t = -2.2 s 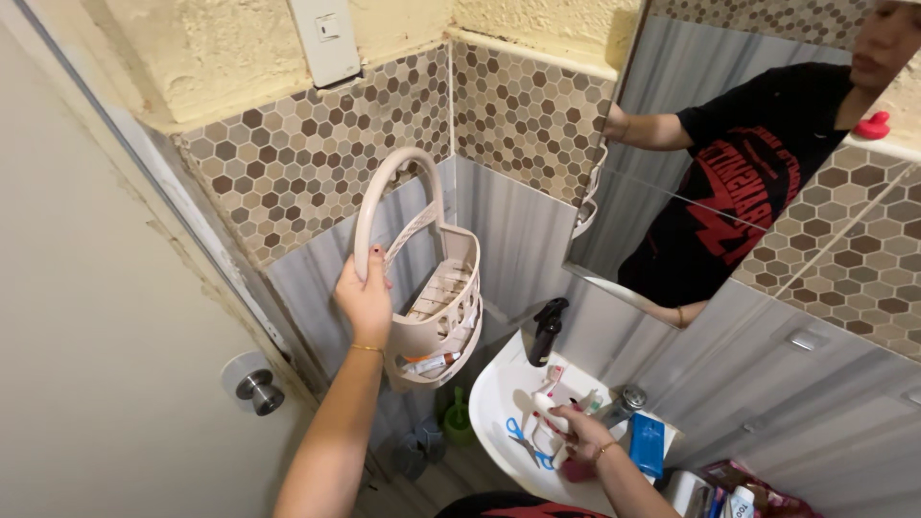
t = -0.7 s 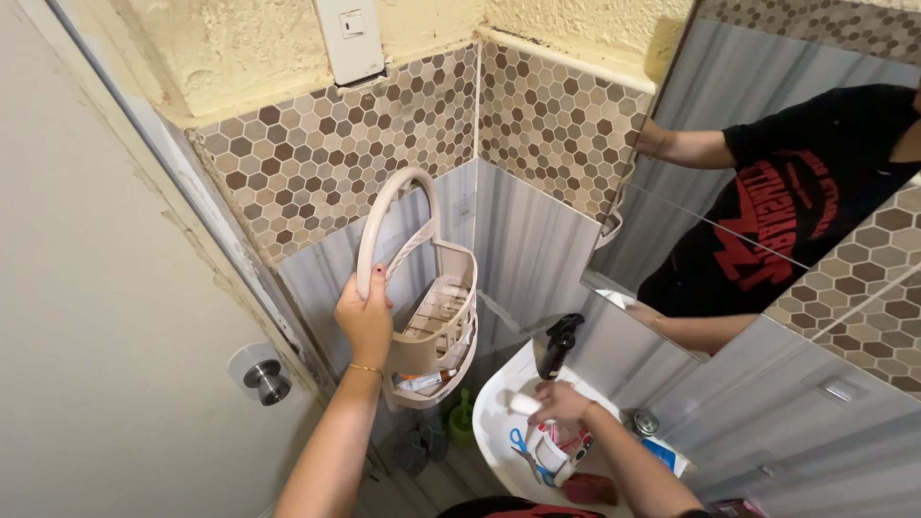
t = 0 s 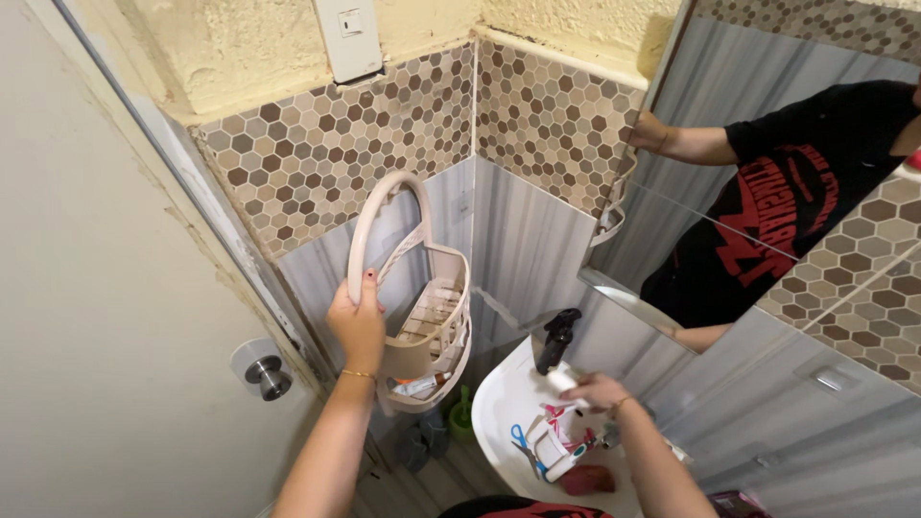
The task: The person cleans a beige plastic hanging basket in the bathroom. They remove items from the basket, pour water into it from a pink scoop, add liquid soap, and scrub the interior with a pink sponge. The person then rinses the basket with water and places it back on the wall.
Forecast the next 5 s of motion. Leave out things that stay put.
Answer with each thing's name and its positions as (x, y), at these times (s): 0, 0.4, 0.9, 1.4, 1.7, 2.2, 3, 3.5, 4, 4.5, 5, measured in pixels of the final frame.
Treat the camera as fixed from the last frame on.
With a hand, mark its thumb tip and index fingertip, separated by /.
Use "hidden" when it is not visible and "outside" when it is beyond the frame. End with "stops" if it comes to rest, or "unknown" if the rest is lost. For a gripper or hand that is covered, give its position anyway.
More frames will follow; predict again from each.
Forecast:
beige plastic hanging basket: (422, 314) (419, 316) (419, 317) (420, 318) (421, 316) (420, 316) (450, 293) (454, 295) (450, 293) (433, 292) (443, 293)
small white bottle: (566, 384) (555, 381) (568, 427) (573, 383) (570, 379) (568, 375) (581, 381) stops
small pink and white packet: hidden hidden hidden hidden hidden hidden hidden hidden (510, 316) (530, 366) (548, 409)
left hand: (369, 271)/(376, 282) (366, 273)/(372, 286) (366, 275)/(372, 288) (368, 276)/(374, 288) (368, 275)/(374, 290) (363, 275)/(370, 282) (398, 255)/(406, 257) (403, 253)/(410, 257) (405, 253)/(409, 261) (392, 256)/(395, 268) (382, 255)/(391, 255)
right hand: (561, 397)/(568, 395) (550, 396)/(553, 384) (575, 443)/(586, 428) (576, 398)/(589, 377) (575, 395)/(586, 374) (574, 392)/(584, 369) (479, 339)/(483, 301) (481, 333)/(495, 294) (505, 331)/(527, 300) (539, 395)/(563, 370) (542, 415)/(558, 385)

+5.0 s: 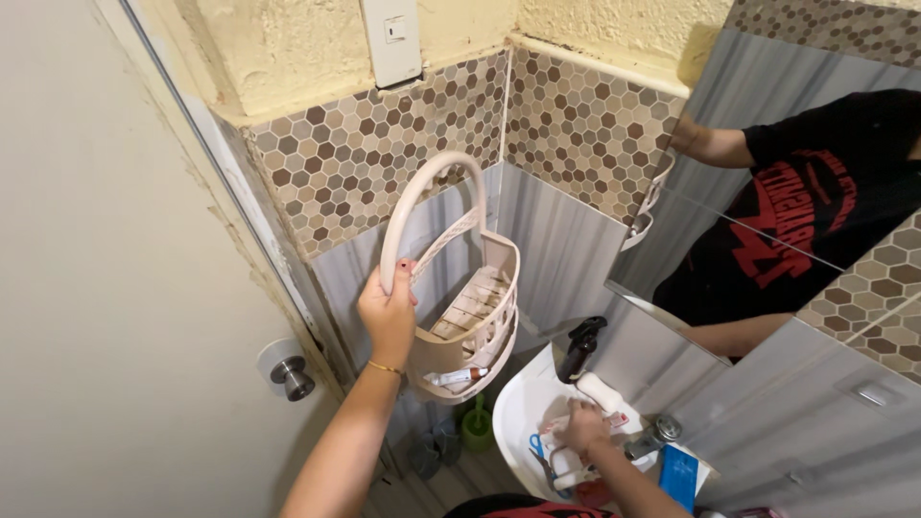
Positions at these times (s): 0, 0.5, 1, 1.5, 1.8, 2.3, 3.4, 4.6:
beige plastic hanging basket: (462, 302) (484, 300) (478, 304) (473, 310) (467, 307) (466, 308) (475, 315) (489, 440)
orange and white tube: (455, 378) (474, 378) (463, 380) (458, 380) (462, 380) (530, 367) (553, 498) (553, 498)
left hand: (402, 263)/(411, 264) (432, 260)/(441, 260) (428, 260)/(437, 261) (420, 256)/(428, 261) (419, 259)/(427, 263) (423, 263)/(428, 270) (421, 279)/(427, 280) (395, 410)/(404, 422)
right hand: (553, 429)/(568, 399) (479, 384)/(475, 366) (460, 389)/(449, 370) (464, 379)/(452, 362) (470, 381)/(458, 362) (540, 378)/(536, 362) (562, 438)/(571, 424) outside

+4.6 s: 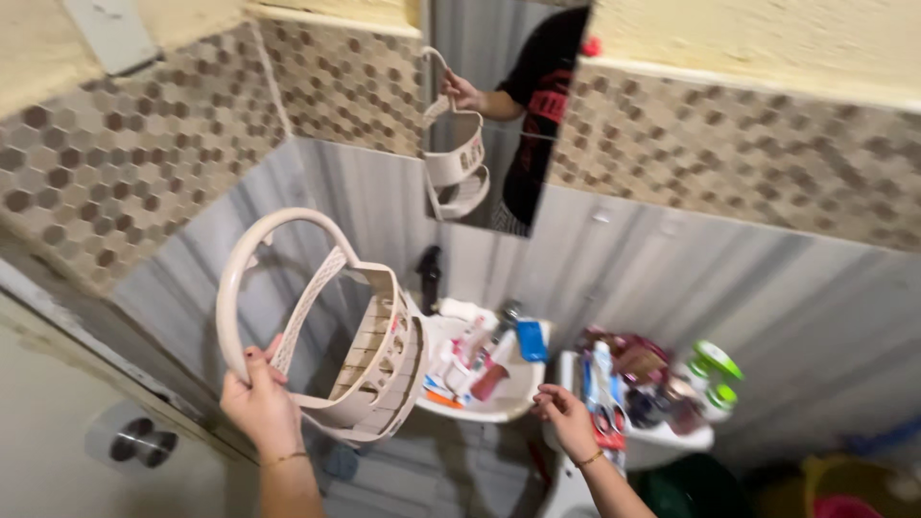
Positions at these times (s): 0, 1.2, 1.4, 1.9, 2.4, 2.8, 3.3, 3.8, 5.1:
beige plastic hanging basket: (353, 345) outside outside outside outside outside outside outside outside
pink plastic water scoop: hidden outside outside outside outside outside outside outside (704, 513)
left hand: (251, 353)/(265, 361) (645, 485)/(651, 479) outside/(691, 512) outside outside outside outside outside outside
right hand: (543, 398)/(538, 385) outside outside outside outside outside outside outside outside

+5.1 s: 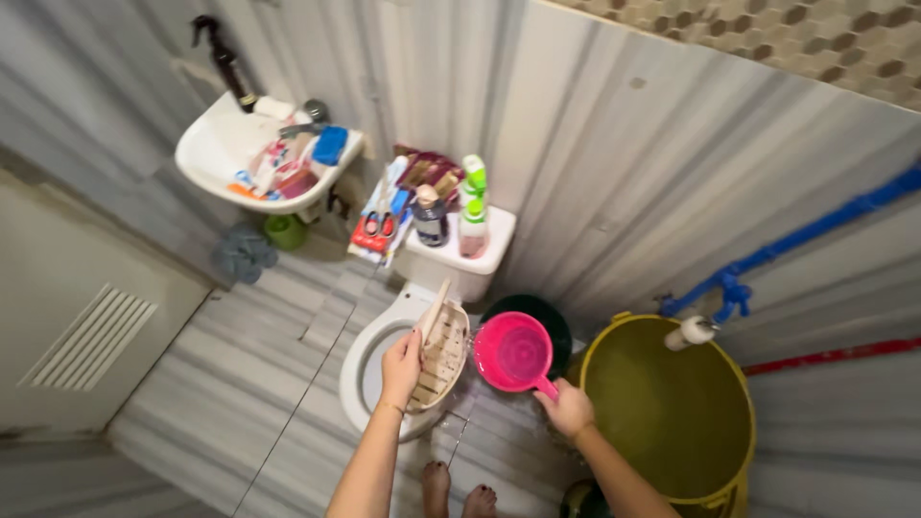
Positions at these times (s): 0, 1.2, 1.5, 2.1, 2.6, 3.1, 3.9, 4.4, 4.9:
beige plastic hanging basket: (437, 354) (379, 361) (380, 361) (380, 353) (380, 352) (378, 363) (352, 351) (359, 336) (364, 347)
pink plastic water scoop: (512, 351) (380, 272) (333, 260) (297, 254) (308, 257) (310, 256) (410, 297) (451, 315) (406, 296)
left hand: (417, 332)/(427, 348) (371, 325)/(374, 324) (376, 322)/(378, 317) (370, 309)/(367, 298) (372, 310)/(370, 300) (361, 320)/(358, 312) (271, 337)/(277, 349) (275, 324)/(281, 336) (325, 312)/(327, 312)
right hand: (536, 392)/(552, 391) (381, 317)/(385, 305) (343, 303)/(345, 292) (316, 292)/(314, 278) (320, 294)/(323, 282) (324, 296)/(329, 292) (429, 330)/(446, 329) (470, 345)/(486, 344) (437, 325)/(452, 320)

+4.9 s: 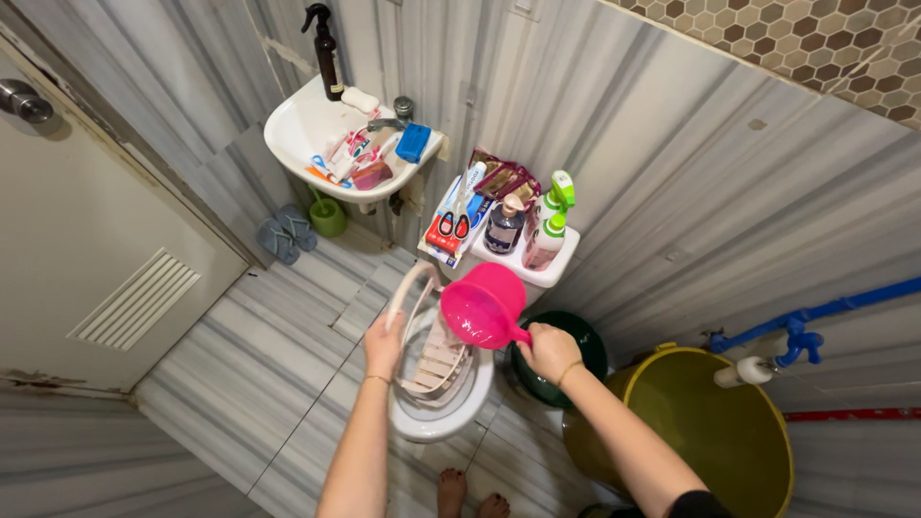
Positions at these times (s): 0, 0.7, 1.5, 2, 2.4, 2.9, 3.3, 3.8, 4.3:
beige plastic hanging basket: (435, 353) (438, 354) (455, 358) (456, 361) (460, 356) (466, 336) (471, 328) (467, 342) (467, 345)
pink plastic water scoop: (482, 307) (476, 285) (542, 307) (715, 435) (684, 459) hidden hidden hidden hidden
spray bottle with green trigger: (550, 206) (550, 206) (550, 206) (550, 206) (550, 206) (550, 206) (548, 202) (556, 202) (598, 217)
left hand: (400, 314)/(400, 313) (419, 320)/(414, 311) (444, 328)/(440, 322) (412, 312)/(408, 317) (402, 318)/(400, 322) (414, 303)/(411, 307) (426, 298)/(423, 303) (424, 315)/(419, 315) (424, 320)/(418, 319)
right hand: (519, 343)/(534, 340) (511, 332)/(525, 329) (561, 371)/(568, 370) (690, 464)/(696, 472) (650, 318)/(661, 315) (577, 209)/(580, 188) (557, 205)/(550, 183) (560, 197)/(556, 180) (602, 201)/(614, 183)

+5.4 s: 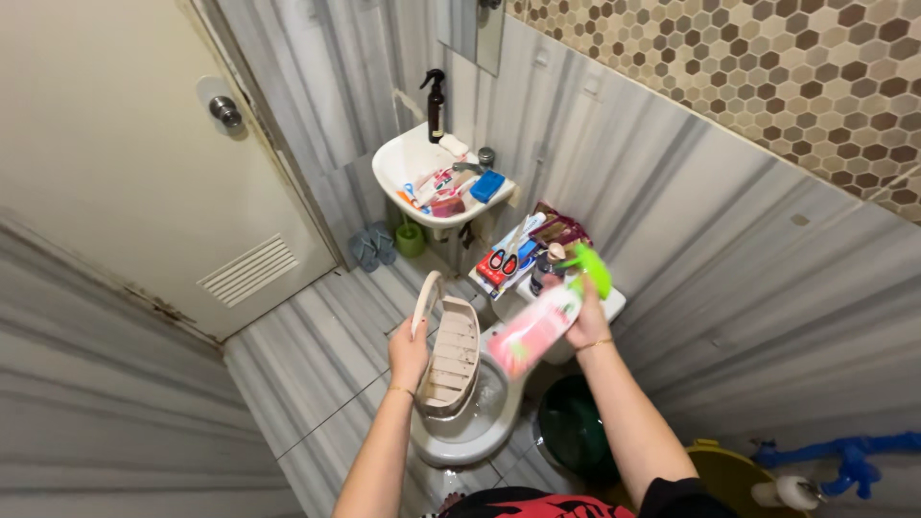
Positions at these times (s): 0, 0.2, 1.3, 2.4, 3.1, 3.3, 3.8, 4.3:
beige plastic hanging basket: (448, 354) (436, 357) (475, 342) (470, 348) (468, 344) (469, 343) (464, 350) (465, 352)
spray bottle with green trigger: (541, 325) (529, 388) (525, 428) (560, 414) (555, 428) (559, 423) (556, 412) (548, 427)
left hand: (422, 321)/(419, 314) (424, 324)/(418, 317) (456, 334)/(455, 319) (458, 338)/(457, 324) (455, 334)/(454, 320) (456, 334)/(455, 319) (448, 327)/(448, 320) (446, 322)/(445, 318)
right hand: (572, 279)/(551, 278) (497, 374)/(488, 351) (490, 410)/(483, 397) (527, 391)/(524, 377) (519, 403)/(514, 391) (523, 394)/(524, 386) (522, 381)/(525, 371) (509, 396)/(504, 383)

